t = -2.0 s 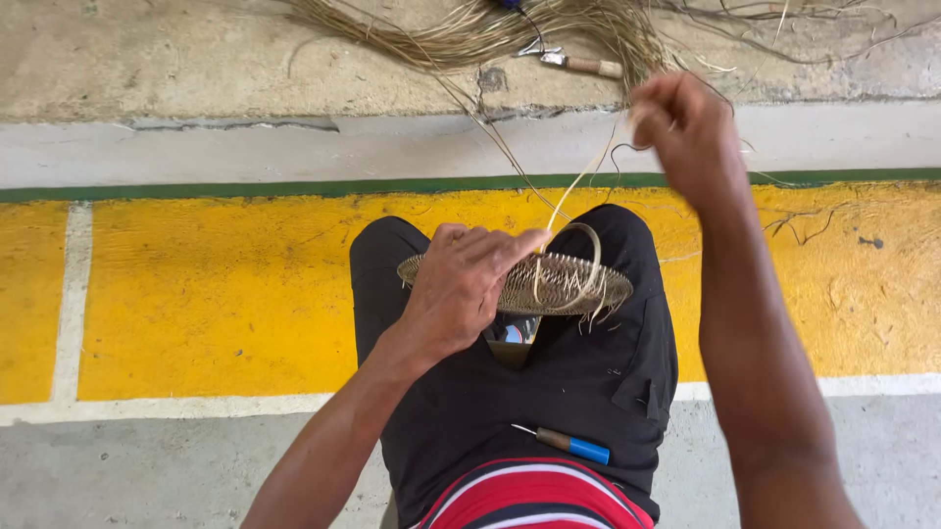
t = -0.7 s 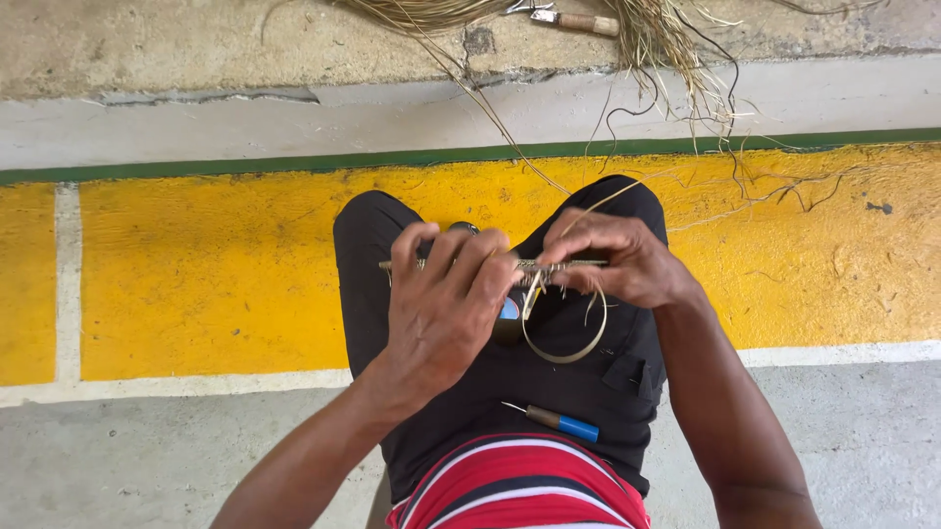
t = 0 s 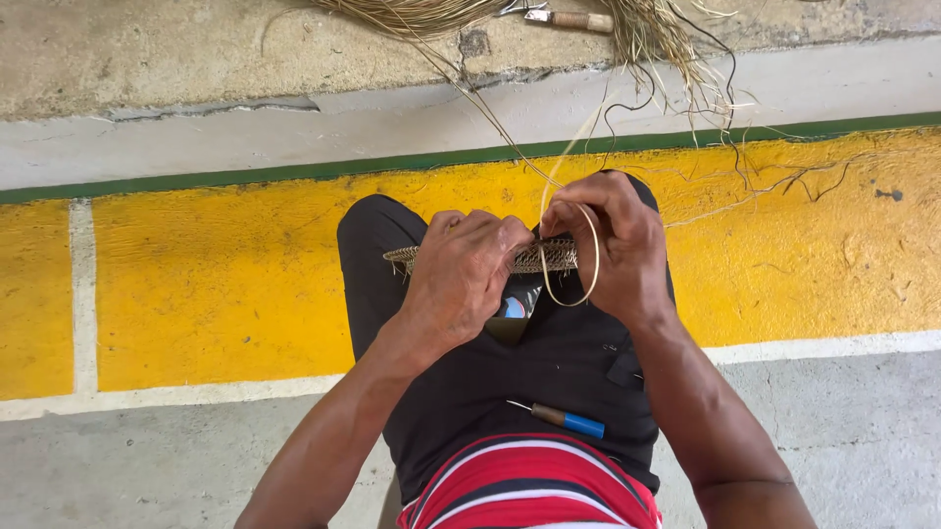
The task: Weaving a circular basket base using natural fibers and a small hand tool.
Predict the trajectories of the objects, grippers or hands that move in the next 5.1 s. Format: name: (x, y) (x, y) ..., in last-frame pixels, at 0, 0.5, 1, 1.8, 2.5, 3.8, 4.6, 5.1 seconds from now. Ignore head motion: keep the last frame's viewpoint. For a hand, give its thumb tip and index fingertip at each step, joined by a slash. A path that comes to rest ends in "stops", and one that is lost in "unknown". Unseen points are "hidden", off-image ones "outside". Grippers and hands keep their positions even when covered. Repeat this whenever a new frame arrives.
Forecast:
pale weaving fiber strand: (570, 304) (558, 312) (543, 210) (555, 145) (518, 46) (617, 287) (566, 294) (516, 17)
left hand: (516, 253)/(525, 245) (513, 236)/(549, 214) (506, 225)/(543, 203) (511, 206)/(528, 181) (534, 204)/(535, 197) (504, 215)/(530, 192) (524, 221)/(546, 211) (511, 224)/(540, 213)
right hand: (563, 205)/(567, 198) (559, 174)/(550, 179) (543, 123)/(527, 119) (600, 0)/(580, 15) (530, 221)/(533, 230) (539, 227)/(534, 209) (562, 177)/(544, 174) outside

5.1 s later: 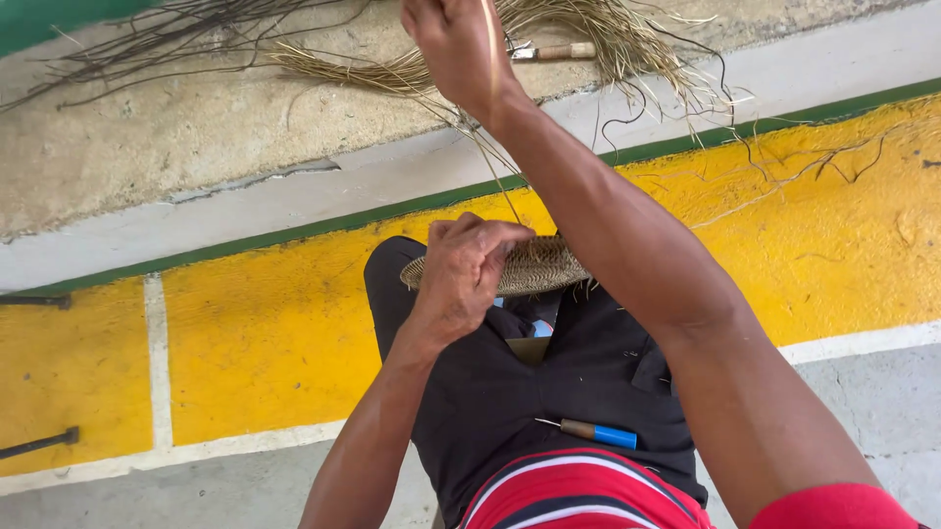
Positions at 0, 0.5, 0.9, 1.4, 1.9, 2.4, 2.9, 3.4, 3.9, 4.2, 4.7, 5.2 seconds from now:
round woven basket base: (509, 269) (507, 257) (518, 252) (487, 221) (457, 240) (444, 231) (485, 254) (491, 278) (497, 295) (495, 292) (536, 254) (526, 259)
pale weaving fiber strand: (490, 66) (553, 103) (626, 146) (455, 241) (290, 288) (269, 233) (280, 182) (271, 206) (281, 201) (302, 170) (322, 170) (339, 170)
wooden-handled knife: (556, 51) (556, 51) (556, 51) (556, 51) (537, 67) (548, 39) (598, 231) (620, 287) (603, 243) (611, 252) (635, 269) (642, 275)
left hand: (502, 246)/(525, 232) (498, 239)/(519, 217) (510, 222)/(516, 172) (421, 257)/(411, 232) (394, 257)/(382, 248) (377, 247)/(382, 238) (382, 253)/(391, 250) (387, 264)/(400, 259) (402, 265)/(414, 266) (402, 257)/(413, 252) (385, 278)/(398, 280) (418, 296)/(423, 298)

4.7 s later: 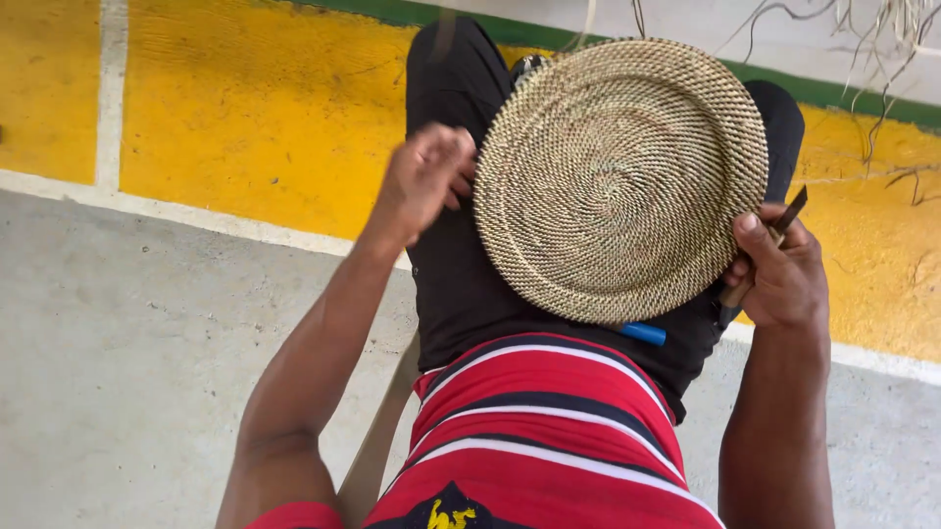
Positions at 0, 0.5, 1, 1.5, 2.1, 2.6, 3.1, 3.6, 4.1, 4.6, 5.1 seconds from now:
round woven basket base: (620, 181) (624, 182) (618, 191) (622, 142) (597, 215) (597, 225) (593, 230) (600, 225) (609, 139) (615, 168) (582, 175)
pale weaving fiber strand: outside outside outside outside (526, 478) (599, 445) (502, 453) (531, 376) outside outside outside
wooden-handled knife: (769, 242) (763, 251) (763, 261) (842, 210) (775, 313) (781, 324) (837, 346) (861, 329) (923, 234) (800, 226) (746, 225)
left hand: (463, 136)/(468, 146) (494, 174)/(493, 179) (489, 163)/(496, 168) (520, 103)/(516, 48) (546, 240)/(565, 225) (538, 234)/(555, 229) (516, 229)/(521, 216) (508, 210)/(510, 197) (520, 83)/(510, 52) (513, 81)/(518, 87) (492, 95)/(498, 100)
right hand: (743, 222)/(750, 219) (745, 228)/(749, 227) (739, 241)/(747, 235) (770, 196)/(781, 183) (675, 280)/(673, 250) (664, 286)/(676, 253) (667, 289)/(685, 266) (683, 278)/(700, 255) (772, 191)/(790, 156) (751, 192)/(741, 207) (704, 207)/(704, 231)

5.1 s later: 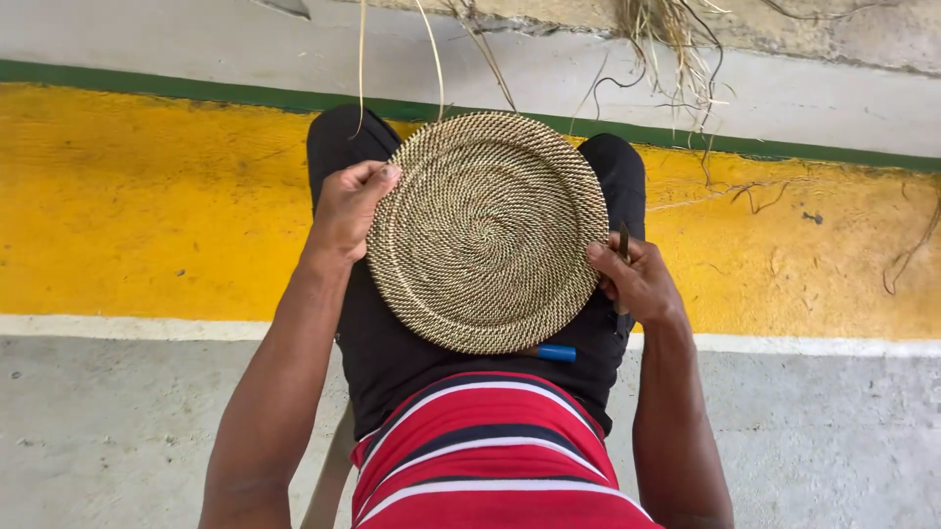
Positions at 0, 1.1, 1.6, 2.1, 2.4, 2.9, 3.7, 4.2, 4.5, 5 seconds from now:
round woven basket base: (488, 232) (514, 176) (571, 230) (563, 242) (560, 243) (562, 246) (558, 249) (553, 252) (549, 255) (551, 244)
pale weaving fiber strand: (429, 29) (360, 2) (657, 364) (537, 497) (534, 492) (542, 473) (550, 483) (577, 466) (579, 512) (563, 473)
wooden-handled knife: (623, 262) (693, 243) (650, 268) (587, 302) (589, 301) (605, 296) (605, 301) (607, 298) (607, 300) (763, 270)
left hand: (395, 171)/(402, 174) (449, 144)/(445, 130) (544, 274)/(549, 253) (552, 289)/(563, 269) (550, 293)/(559, 270) (552, 294)/(563, 272) (551, 300)/(563, 275) (550, 305)/(560, 279) (550, 306)/(559, 280) (520, 287)/(530, 266)
right hand: (593, 247)/(598, 267) (698, 181)/(680, 180) (640, 278)/(662, 241) (570, 308)/(612, 263) (572, 311)/(608, 263) (588, 307)/(612, 265) (585, 316)/(610, 270) (594, 317)/(609, 271) (601, 317)/(611, 269) (755, 269)/(764, 234)

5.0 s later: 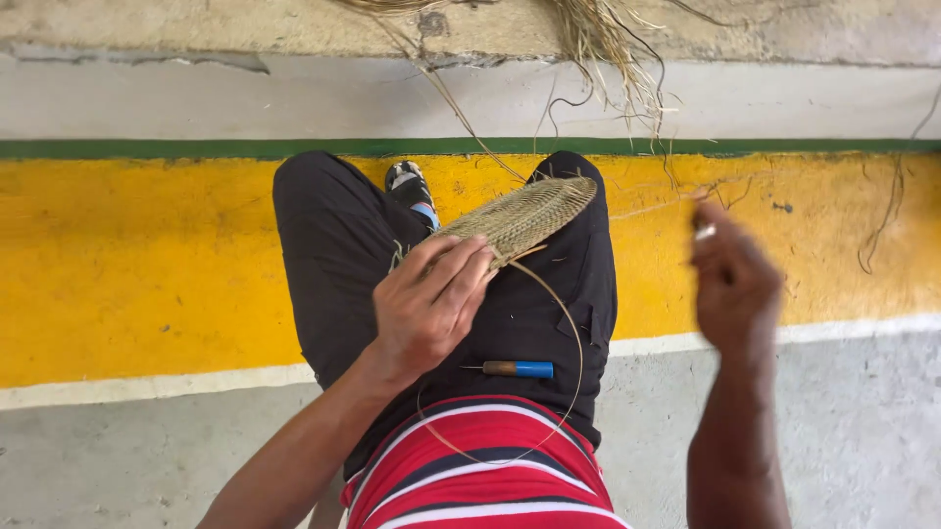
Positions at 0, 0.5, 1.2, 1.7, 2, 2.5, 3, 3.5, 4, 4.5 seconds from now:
pale weaving fiber strand: (537, 444) (521, 438) (537, 439) (544, 471) (559, 460) (564, 463) (558, 457) (560, 460) (564, 454) (556, 431)
wooden-handled knife: (706, 235) (559, 285) (564, 279) (565, 273) (564, 271) (573, 276) (567, 272) (565, 273) (576, 279) (724, 234)
left hand: (481, 274)/(484, 250) (513, 279)/(517, 255) (513, 279)/(517, 255) (511, 285)/(516, 259) (509, 287)/(513, 262) (504, 280)/(509, 255) (507, 285)/(513, 261) (509, 285)/(513, 263) (514, 290)/(518, 267) (473, 252)/(472, 230)
right hand: (700, 236)/(701, 202) (544, 293)/(570, 248) (549, 289)/(572, 249) (558, 288)/(564, 253) (566, 284)/(565, 250) (561, 285)/(575, 247) (558, 289)/(566, 253) (560, 288)/(566, 254) (583, 294)/(574, 258) (708, 238)/(714, 213)

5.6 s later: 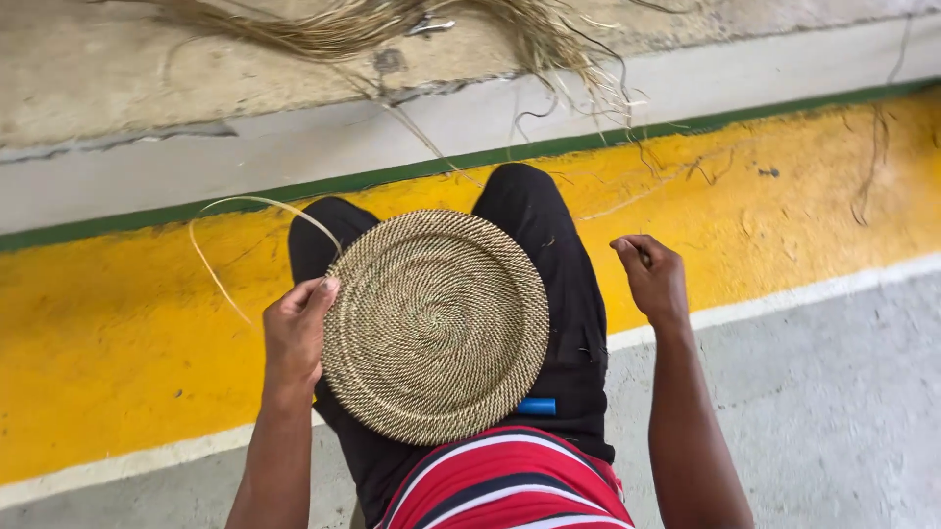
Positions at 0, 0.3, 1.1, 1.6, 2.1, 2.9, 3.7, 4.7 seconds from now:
round woven basket base: (434, 326) (446, 331) (442, 337) (445, 333) (443, 367) (460, 345) (445, 366) (446, 388)
pale weaving fiber strand: (221, 203) (267, 175) (269, 197) (273, 217) (249, 283) (282, 237) (257, 265) (252, 298)
wooden-handled knife: (644, 259) (626, 246) (590, 221) (622, 79) (615, 18) hidden hidden (584, 32)
long dark vine strand: hidden hidden hidden hidden (581, 34) (583, 48) (566, 61) (565, 49)
left hand: (335, 283)/(340, 279) (352, 286)/(356, 286) (343, 290)/(349, 291) (346, 299)/(350, 303) (336, 349)/(335, 350) (362, 315)/(362, 318) (342, 341)/(339, 343) (331, 373)/(333, 377)
right hand: (620, 244)/(618, 245) (607, 267)/(607, 270) (567, 198)/(565, 204) (611, 68)/(605, 74) (614, 25)/(610, 20) (584, 42)/(593, 45) (571, 57)/(570, 65) (586, 43)/(586, 43)

